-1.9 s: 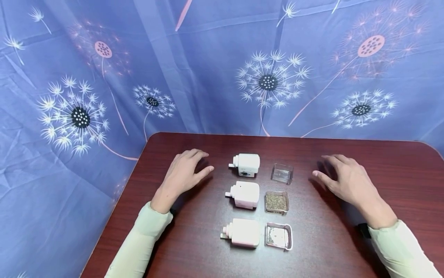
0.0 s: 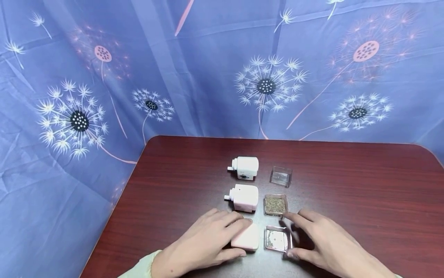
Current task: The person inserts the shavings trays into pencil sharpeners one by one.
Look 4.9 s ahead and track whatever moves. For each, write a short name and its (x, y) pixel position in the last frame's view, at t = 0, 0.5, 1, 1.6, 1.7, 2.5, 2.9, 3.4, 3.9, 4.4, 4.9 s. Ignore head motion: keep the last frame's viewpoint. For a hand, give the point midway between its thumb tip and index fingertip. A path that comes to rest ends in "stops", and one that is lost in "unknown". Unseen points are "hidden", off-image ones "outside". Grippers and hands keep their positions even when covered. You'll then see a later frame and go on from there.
clear shavings tray with a few shavings: (277, 239) (278, 239) (276, 241) (274, 241) (273, 240) (269, 241) (267, 241) (265, 241) stops
right hand: (286, 234) (282, 239) (283, 245) (280, 246) (280, 246) (276, 247) (272, 247) (270, 247) (268, 247) stops

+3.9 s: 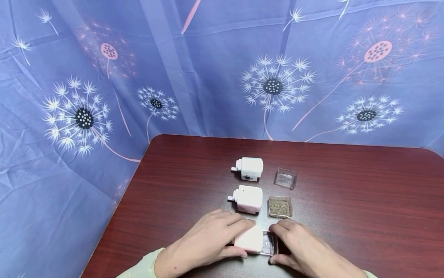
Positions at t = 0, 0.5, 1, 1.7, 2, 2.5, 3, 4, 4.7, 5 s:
right hand: (272, 251) (270, 250) (269, 250) (268, 248) (267, 249) (266, 248) (266, 248) (262, 245) (259, 246) (258, 247)

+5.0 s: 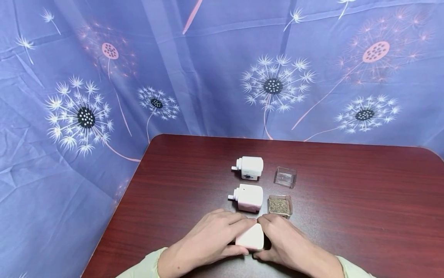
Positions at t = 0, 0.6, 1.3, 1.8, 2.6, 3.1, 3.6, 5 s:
clear shavings tray full of brown shavings: (280, 205) (280, 205) (280, 205) (280, 205) (280, 205) (279, 206) (278, 205) (270, 203)
left hand: (255, 238) (254, 238) (247, 216) (244, 199) (251, 193) stops
right hand: (259, 245) (257, 247) (269, 225) (285, 206) (286, 207) (288, 207) (287, 208) (279, 208)

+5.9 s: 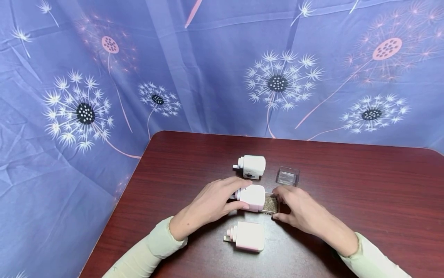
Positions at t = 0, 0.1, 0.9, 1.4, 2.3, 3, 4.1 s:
right hand: (276, 207) (276, 207) (269, 205) (268, 205) (267, 206) (265, 206) (260, 205)

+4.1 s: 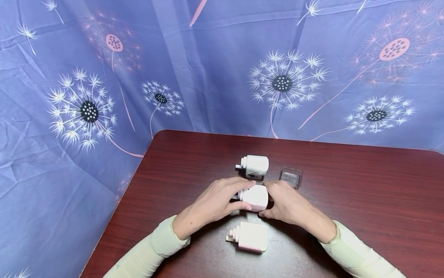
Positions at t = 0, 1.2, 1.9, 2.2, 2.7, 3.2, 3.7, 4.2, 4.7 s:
left hand: (256, 195) (254, 191) (249, 167) (253, 160) stops
right hand: (263, 205) (265, 203) (295, 172) (298, 176) (300, 183) (301, 182) (301, 182) (296, 181) (292, 181)

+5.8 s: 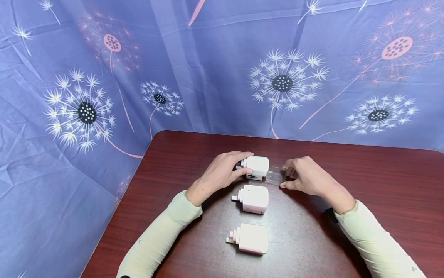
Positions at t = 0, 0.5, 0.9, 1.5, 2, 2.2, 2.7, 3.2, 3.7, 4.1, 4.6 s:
right hand: (285, 179) (283, 178) (282, 178) (277, 177) (277, 177) (277, 177) (276, 176) stops

